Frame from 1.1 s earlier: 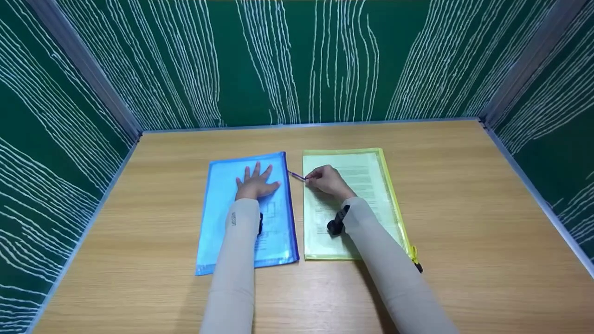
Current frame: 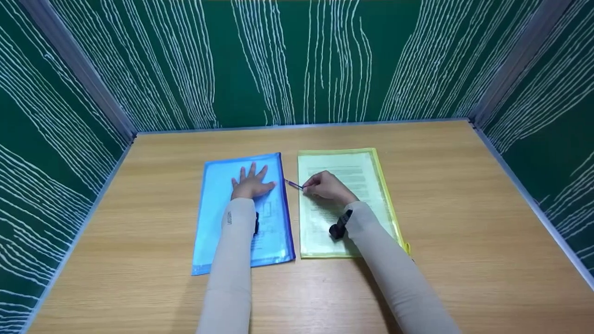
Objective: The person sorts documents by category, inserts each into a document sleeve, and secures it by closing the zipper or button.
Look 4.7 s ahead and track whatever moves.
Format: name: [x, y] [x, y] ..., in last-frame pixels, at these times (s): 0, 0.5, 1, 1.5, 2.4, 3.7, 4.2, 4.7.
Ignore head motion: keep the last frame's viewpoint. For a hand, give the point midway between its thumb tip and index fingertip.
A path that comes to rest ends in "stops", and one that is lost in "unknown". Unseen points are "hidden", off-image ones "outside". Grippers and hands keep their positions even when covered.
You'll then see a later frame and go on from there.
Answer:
right hand: [315, 189] [315, 191] [315, 196] [319, 205] [325, 220] [333, 247] [336, 257] [338, 263]

